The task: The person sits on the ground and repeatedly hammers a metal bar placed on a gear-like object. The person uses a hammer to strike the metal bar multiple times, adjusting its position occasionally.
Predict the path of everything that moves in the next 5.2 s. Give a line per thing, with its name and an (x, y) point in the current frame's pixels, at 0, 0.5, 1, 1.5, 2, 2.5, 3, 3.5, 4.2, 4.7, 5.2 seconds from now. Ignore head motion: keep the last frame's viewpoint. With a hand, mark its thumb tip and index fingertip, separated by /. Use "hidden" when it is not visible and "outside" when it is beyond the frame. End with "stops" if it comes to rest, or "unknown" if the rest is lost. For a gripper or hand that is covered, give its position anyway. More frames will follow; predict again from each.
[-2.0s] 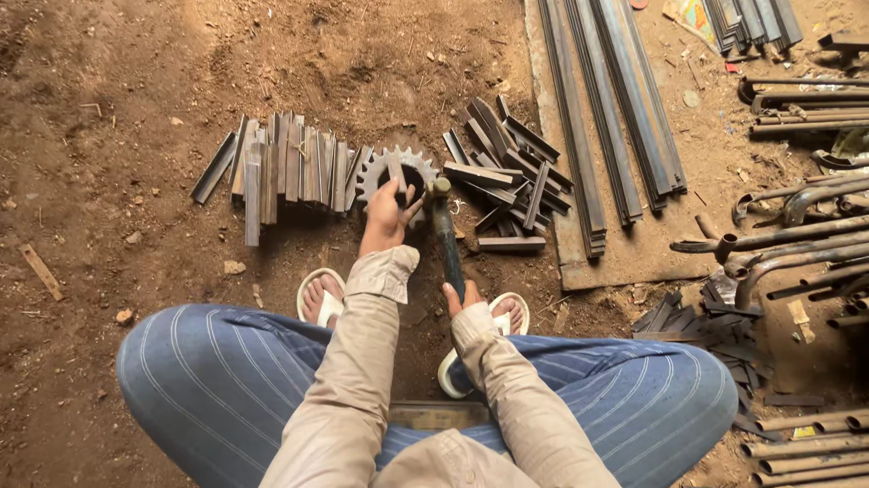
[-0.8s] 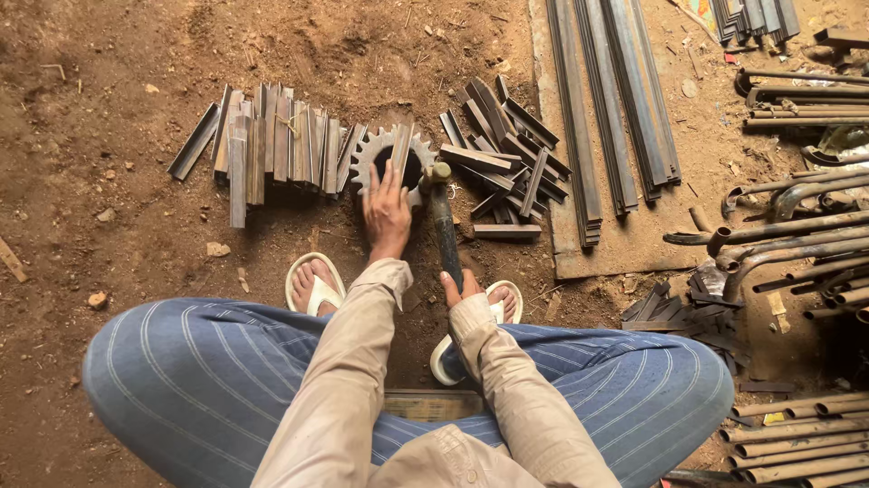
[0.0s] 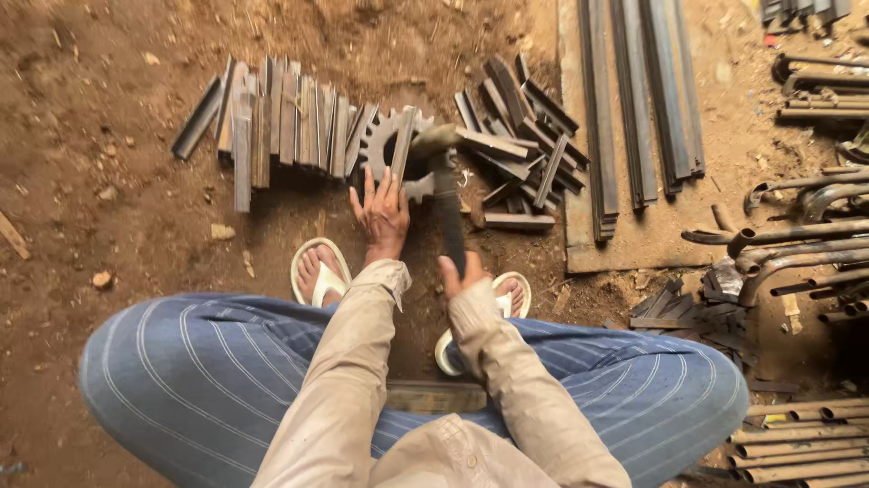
ball-peen hammer: (445, 192) (482, 145) (472, 200) (457, 207) (456, 212) (450, 210) (446, 204) (464, 189) (497, 138) (425, 210) (546, 171)
short angle iron bar: (402, 142) (402, 155) (399, 142) (492, 171) stops
short angle iron bar: hidden hidden hidden hidden (304, 117) (320, 108) (381, 188) (390, 197) (389, 207) stops
left hand: (404, 189)/(396, 174) (401, 194)/(394, 179) (381, 173)/(378, 176) (392, 120)/(385, 119) (309, 145)/(297, 146) (313, 130)/(311, 126) (380, 222)/(357, 206) (397, 219)/(375, 225) (395, 229)/(371, 230) (391, 230)/(371, 230) (398, 218)/(379, 226)
right hand: (444, 261)/(455, 266) (447, 219)/(460, 216) (457, 260)/(464, 265) (447, 272)/(475, 242) (451, 276)/(477, 238) (441, 274)/(468, 239) (432, 267)/(461, 235) (448, 263)/(450, 266) (469, 253)/(473, 243) (424, 280)/(435, 279) (473, 268)/(489, 239)

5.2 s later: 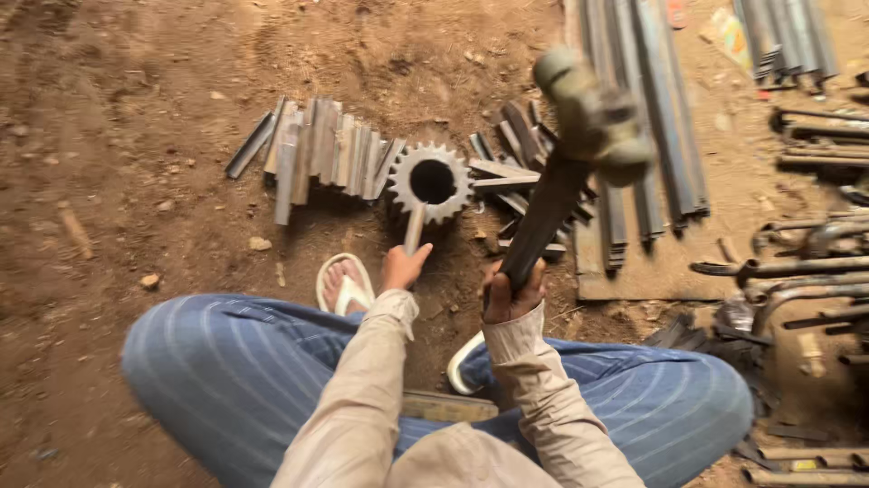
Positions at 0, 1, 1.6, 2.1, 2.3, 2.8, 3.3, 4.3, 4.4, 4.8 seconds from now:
ball-peen hammer: (559, 183) (450, 221) (472, 231) (551, 179) (541, 211) (524, 167) (466, 250) (511, 160) (501, 157) (457, 230)
short angle iron bar: (414, 229) (413, 223) (401, 151) (414, 223) (419, 229) (420, 232) (415, 234) (406, 226) stops
left hand: (424, 238)/(406, 246) (421, 240)/(403, 247) (382, 166)/(417, 157) (418, 245)/(401, 246) (419, 248)/(404, 250) (420, 250)/(404, 252) (417, 248)/(403, 252) (413, 239)/(399, 249) (412, 236)/(401, 250) (418, 244)/(396, 243)
right hand: (492, 269)/(508, 246) (455, 287)/(462, 295) (464, 293)/(472, 302) (494, 289)/(495, 283) (473, 291)/(484, 287) (492, 288)/(498, 271) (465, 310)/(471, 316) (484, 281)/(489, 283) (474, 279)/(482, 282) (458, 299)/(467, 302)

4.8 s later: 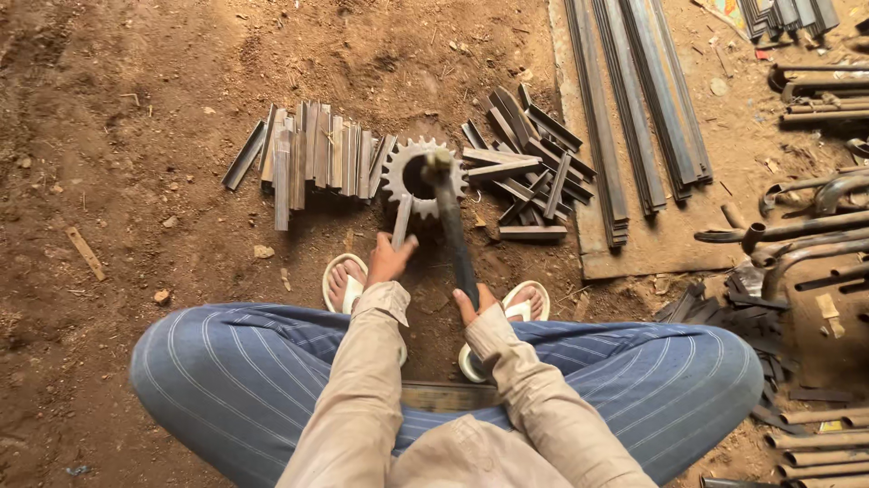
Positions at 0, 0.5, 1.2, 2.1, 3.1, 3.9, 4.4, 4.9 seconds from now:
ball-peen hammer: (451, 224) (451, 231) (463, 226) (464, 230) (461, 229) (502, 129) (469, 181) (474, 209)
short angle iron bar: (402, 221) (408, 175) (419, 163) (420, 163) (417, 161) (422, 166) (438, 195) (439, 249)
left hand: (413, 240)/(392, 241) (411, 188)/(412, 191) (417, 165)/(425, 175) (414, 192)/(408, 185) (424, 198)/(409, 200) (414, 200)/(412, 204) (409, 205)/(409, 207) (413, 222)/(396, 225)
right hand: (457, 292)/(466, 295) (461, 297)/(471, 305) (470, 289)/(468, 304) (469, 292)/(470, 307) (459, 293)/(471, 294) (477, 227)/(486, 229) (466, 250)/(483, 250) (478, 271)/(494, 273)

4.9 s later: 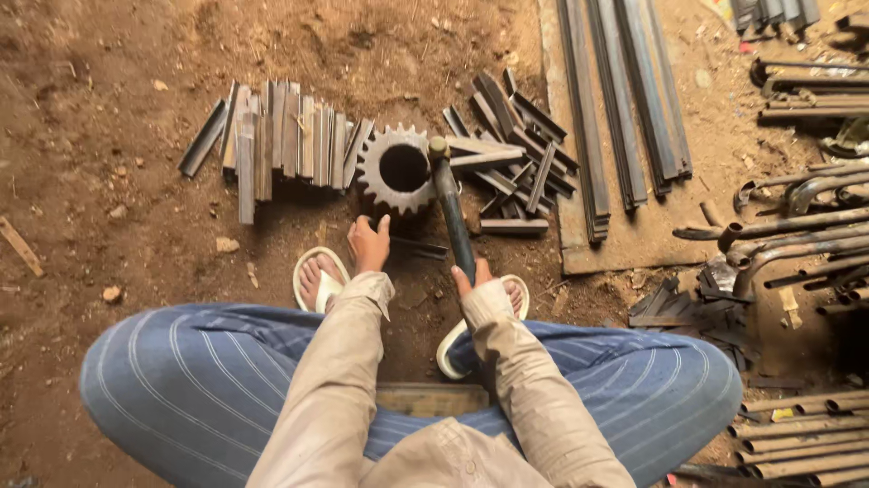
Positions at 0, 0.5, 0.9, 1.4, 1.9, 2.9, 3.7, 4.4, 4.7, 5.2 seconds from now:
ball-peen hammer: (451, 206) (454, 199) (442, 196) (428, 207) (447, 199) (430, 198) (428, 200) (507, 215) (439, 200) (404, 176)
short angle iron bar: (414, 248) (409, 248) (409, 243) (415, 261) (418, 249) (367, 162) (370, 158) (391, 158) (379, 168) (377, 162)
left hand: (386, 215)/(367, 217) (370, 249)/(370, 246) (373, 249)/(372, 253) (414, 271)/(392, 268) (402, 255)/(387, 259) (368, 181)/(380, 183) (371, 193)/(365, 179) (385, 198)/(373, 178) (376, 198)/(362, 177) (374, 205)/(362, 182)
right hand: (456, 272)/(472, 272) (465, 271)/(479, 261) (454, 260)/(463, 253) (434, 252)/(449, 245) (436, 256)/(443, 246) (420, 259)/(431, 256) (424, 260)/(434, 259) (441, 268)/(445, 264) (424, 262)/(436, 259) (404, 233)/(419, 233)

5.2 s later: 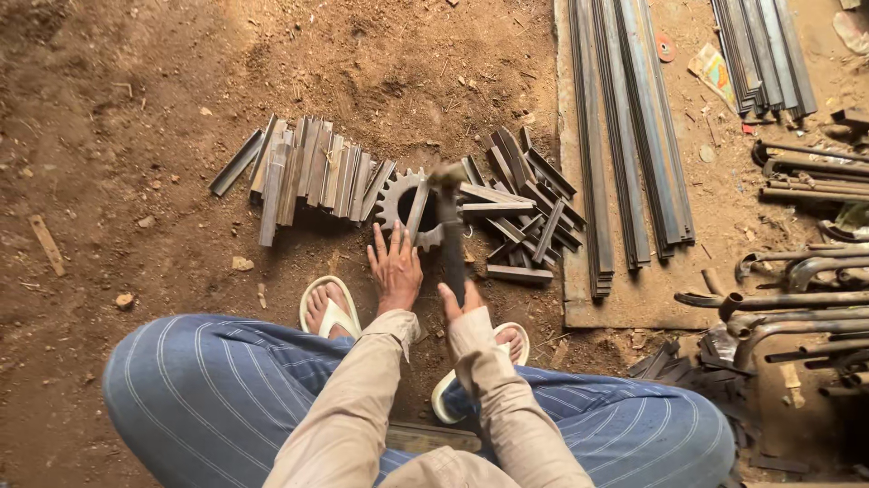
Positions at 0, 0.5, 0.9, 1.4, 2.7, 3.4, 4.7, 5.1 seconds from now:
ball-peen hammer: (451, 230) (469, 246) (465, 256) (468, 252) (534, 232) (483, 250) (523, 212) (438, 258)
short angle iron bar: (417, 211) (401, 200) (502, 281) stops
short angle iron bar: (270, 206) (270, 206) (270, 206) (267, 211) (406, 261) (409, 259) (400, 260) (399, 260)
left hand: (415, 251)/(406, 230) (395, 220)/(398, 224) (413, 210)/(401, 195) (282, 243)/(253, 225) (398, 280)/(380, 286) (406, 281)/(387, 287) stops
right hand: (446, 281)/(457, 282) (464, 304)/(485, 299) (463, 317)/(491, 278) (469, 311)/(491, 272) (501, 309)/(499, 300) (463, 320)/(469, 309) (491, 314)/(519, 274) (439, 315)/(449, 295)

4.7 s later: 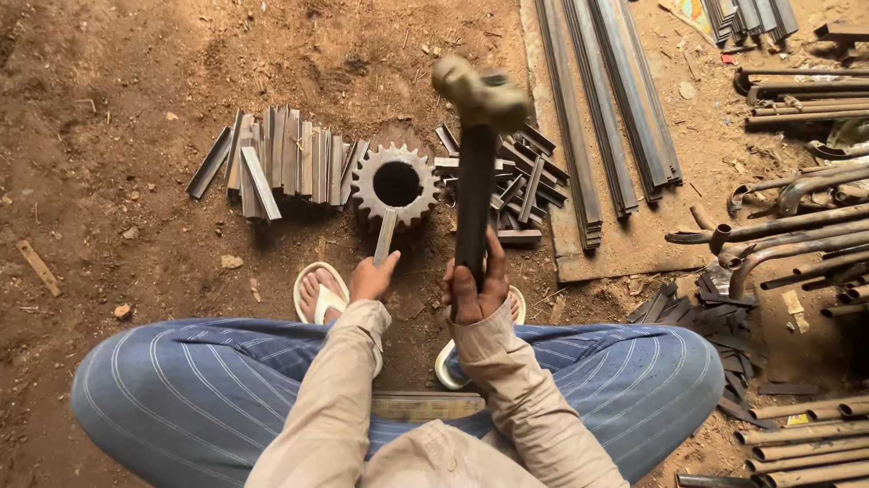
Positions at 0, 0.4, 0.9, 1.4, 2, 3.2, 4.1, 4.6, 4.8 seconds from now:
ball-peen hammer: (475, 163) (416, 229) (440, 231) (441, 219) (417, 224) (500, 167) (449, 239) (453, 232) (452, 230)
short angle iron bar: (384, 239) (384, 240) (404, 163) (372, 233) (380, 237) (374, 230) (381, 177) (387, 163) (387, 161)
left hand: (395, 255)/(379, 265) (397, 255)/(378, 268) (382, 186)/(398, 177) (381, 250)/(360, 248) (387, 255)/(367, 257) (388, 248)/(375, 259) (387, 184)/(395, 193) (386, 165)/(402, 175) (388, 159)/(402, 167)
right hand: (458, 268)/(483, 226) (424, 284)/(433, 264) (442, 281)/(451, 265) (436, 273)/(445, 269) (423, 278)/(429, 278) (444, 256)/(448, 251) (456, 293)/(469, 297) stops

